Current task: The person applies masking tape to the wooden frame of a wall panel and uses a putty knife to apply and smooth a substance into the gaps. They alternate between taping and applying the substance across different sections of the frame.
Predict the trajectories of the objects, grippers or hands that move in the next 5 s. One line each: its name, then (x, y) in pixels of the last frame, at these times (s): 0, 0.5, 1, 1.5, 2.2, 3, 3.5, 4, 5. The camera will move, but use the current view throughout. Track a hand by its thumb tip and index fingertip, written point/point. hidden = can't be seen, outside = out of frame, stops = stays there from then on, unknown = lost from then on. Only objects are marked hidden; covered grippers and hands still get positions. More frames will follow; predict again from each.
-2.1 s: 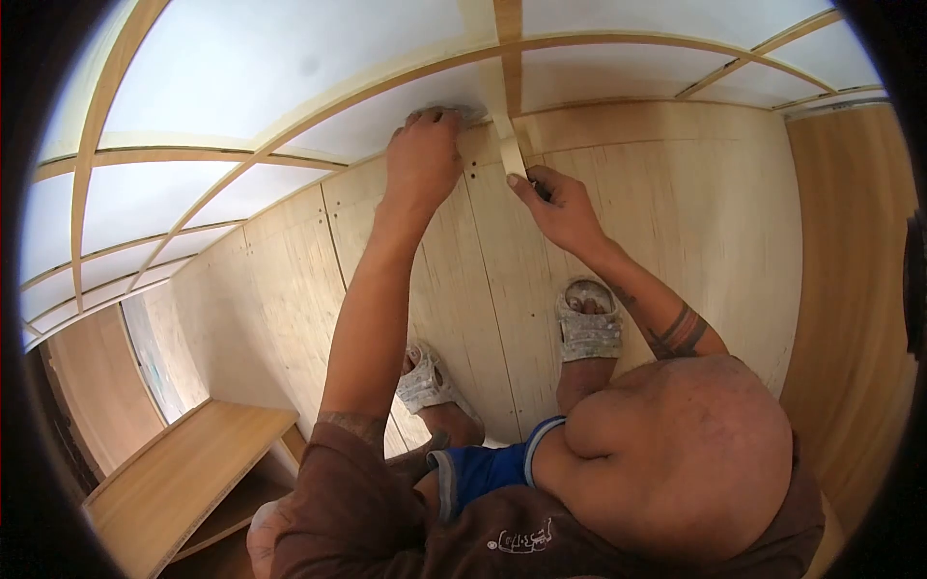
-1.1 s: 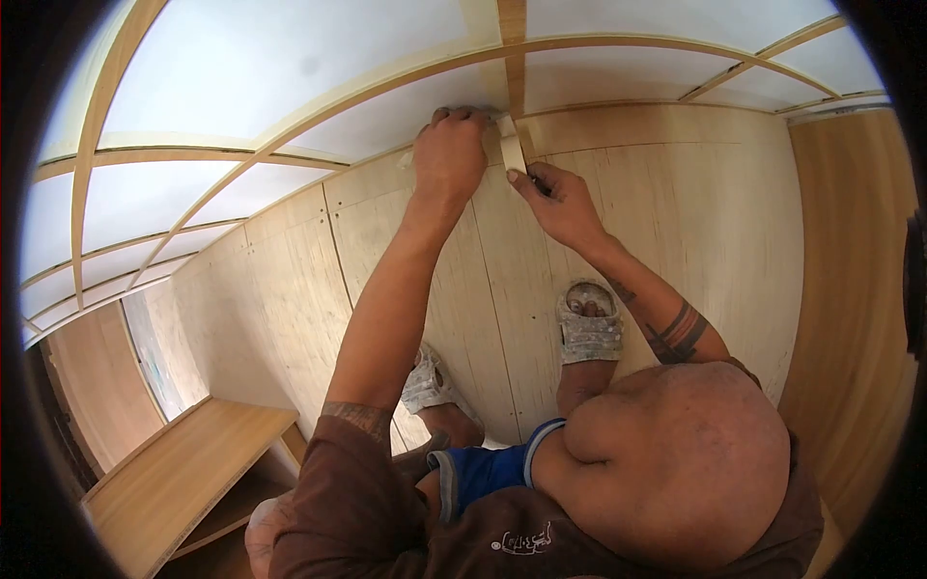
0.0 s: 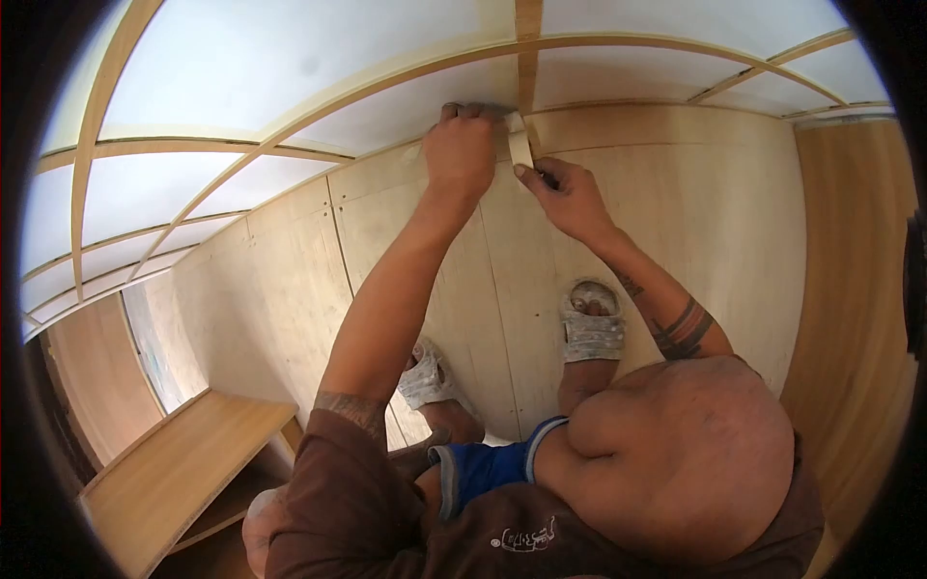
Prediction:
metal putty scraper blade: (495, 110) (495, 110) (499, 108) (490, 104) (483, 107) (488, 104) (455, 234) (516, 268) (505, 269)
roll of masking tape: (524, 155) (527, 159) (527, 156) (531, 154) (528, 171) (457, 272) (554, 211) (509, 200) (407, 169)
left hand: (474, 132)/(490, 114) (475, 133)/(487, 116) (479, 132)/(487, 113) (477, 129)/(489, 102) (470, 129)/(489, 99) (468, 128)/(484, 104) (447, 226)/(436, 201) (503, 265)/(497, 237) (359, 175)/(358, 173)
right hand: (520, 168)/(527, 170) (522, 174)/(531, 174) (525, 170)/(532, 163) (528, 165)/(531, 164) (540, 193)/(536, 178) (492, 300)/(478, 293) (581, 250)/(566, 232) (545, 228)/(524, 215) (441, 183)/(420, 179)

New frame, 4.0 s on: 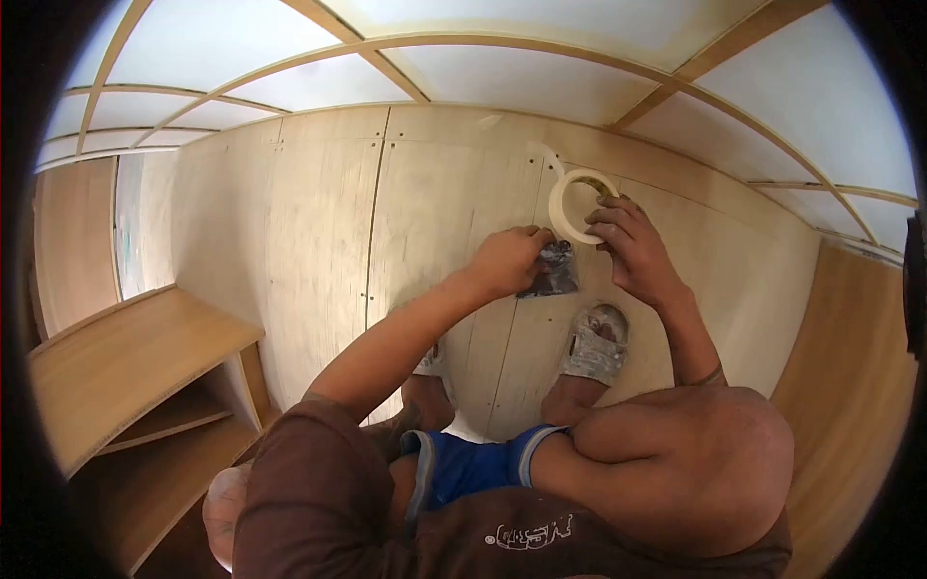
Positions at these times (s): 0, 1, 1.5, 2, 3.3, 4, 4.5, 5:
roll of masking tape: (584, 206) (490, 135) (487, 136) (493, 167) (502, 189) (509, 181) (504, 167) (490, 131)
left hand: (543, 263)/(547, 235) (434, 120)/(430, 117) (442, 108)/(432, 107) (405, 126)/(416, 125) (433, 167)/(435, 164) (434, 174)/(430, 157) (440, 148)/(433, 145) (435, 103)/(423, 102)
right hand: (604, 245)/(595, 226) (517, 162)/(499, 150) (512, 163)/(498, 151) (520, 191)/(511, 181) (533, 214)/(520, 202) (543, 209)/(524, 198) (532, 195)/(517, 184) (516, 160)/(498, 146)

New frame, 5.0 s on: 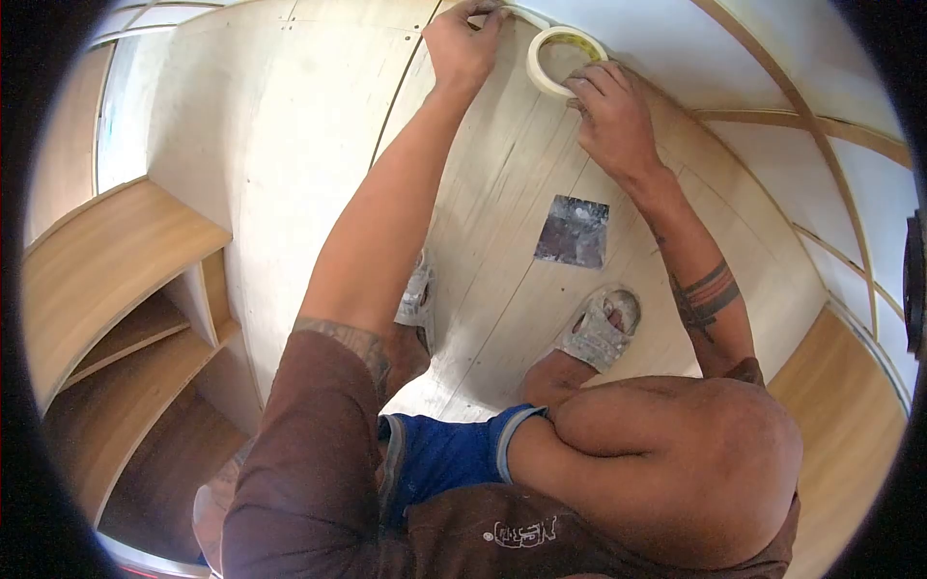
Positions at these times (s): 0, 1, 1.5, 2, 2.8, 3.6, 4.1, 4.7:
left hand: (507, 9)/(490, 4) (512, 7)/(493, 7) (504, 5)/(482, 5) (509, 14)/(492, 10) (509, 28)/(510, 13) (503, 41)/(510, 19) (511, 44)/(510, 27) (512, 27)/(515, 12)

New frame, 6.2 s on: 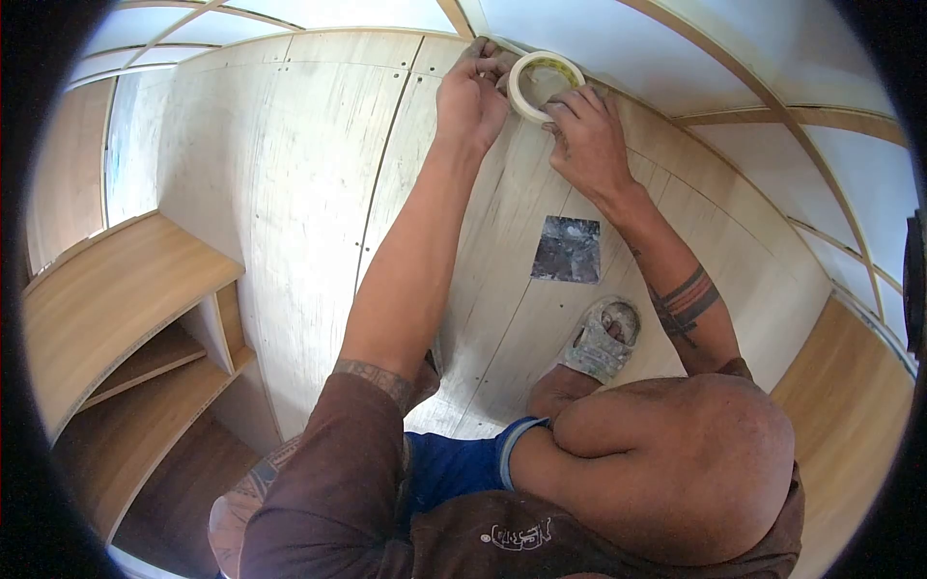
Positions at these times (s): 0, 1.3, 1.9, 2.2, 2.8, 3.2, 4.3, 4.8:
roll of masking tape: (546, 88) (635, 125) (631, 144) (640, 141) (642, 132) (654, 128) stops
left hand: (490, 58)/(489, 34) (479, 53)/(486, 31) (477, 51)/(483, 30) (479, 49)/(486, 33) (473, 57)/(481, 43) (476, 62)/(478, 43) (471, 61)/(480, 39) (466, 52)/(483, 37)
right hand: (556, 128)/(550, 109) (596, 123)/(618, 129) (616, 167)/(630, 143) (635, 174)/(642, 151) (603, 119)/(629, 145) (619, 104)/(637, 132) (632, 97)/(645, 126) (631, 96)/(644, 126)

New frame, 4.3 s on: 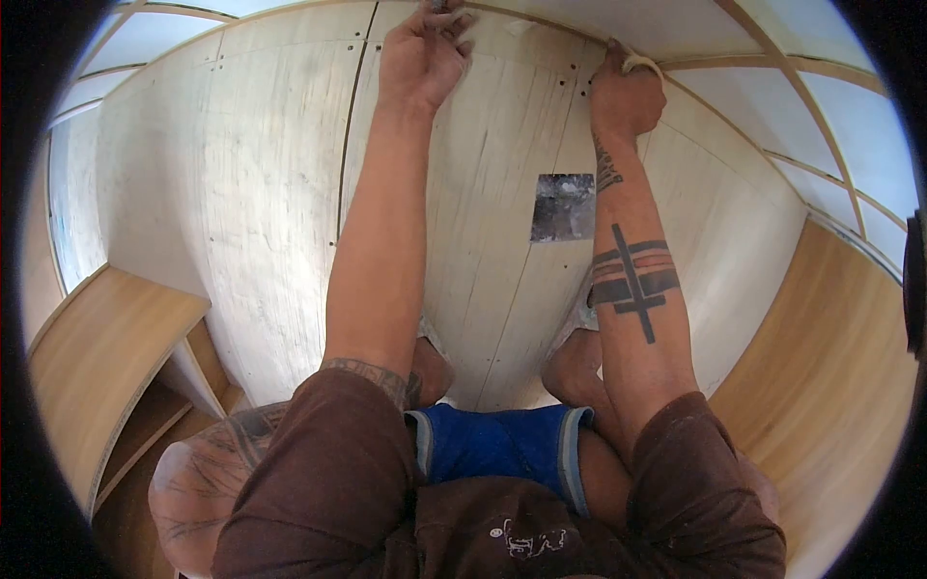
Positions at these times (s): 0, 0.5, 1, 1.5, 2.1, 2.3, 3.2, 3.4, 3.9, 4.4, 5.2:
roll of masking tape: (642, 69) (643, 70) (643, 69) (645, 67) (645, 68) (644, 65) (644, 65) (642, 64) (641, 65) (636, 97) (634, 112)
left hand: (444, 17)/outside (439, 7)/outside (445, 6)/outside (488, 9)/outside (544, 23)/(556, 13) (535, 19)/(548, 8) (506, 15)/outside stops
right hand: (614, 45)/(626, 73) (614, 44)/(625, 74) (612, 46)/(627, 71) (612, 45)/(627, 72) (614, 45)/(632, 72) (615, 46)/(633, 72) (614, 52)/(631, 79) (615, 52)/(638, 75) (621, 54)/(636, 71) (627, 62)/(628, 75) (621, 55)/(642, 84)

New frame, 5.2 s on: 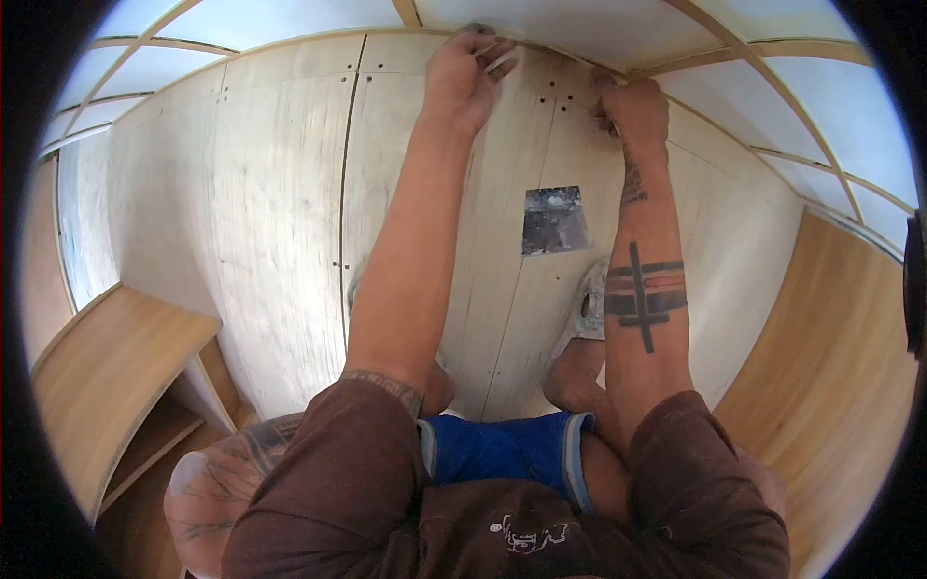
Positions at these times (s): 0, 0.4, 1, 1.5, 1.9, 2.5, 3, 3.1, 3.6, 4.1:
left hand: (483, 36)/(490, 25) (486, 35)/(491, 25) (499, 37)/(502, 28) (589, 54)/(586, 40) (592, 90)/(593, 63) (539, 43)/(548, 37) (528, 38)/(546, 37) (525, 35)/(544, 35) (519, 26)/(535, 28) (507, 21)/(528, 24)
right hand: (595, 69)/(619, 94) (603, 63)/(616, 87) (600, 63)/(609, 89) (603, 61)/(620, 84) (602, 66)/(623, 75) (604, 63)/(626, 75) (598, 73)/(620, 97) stops

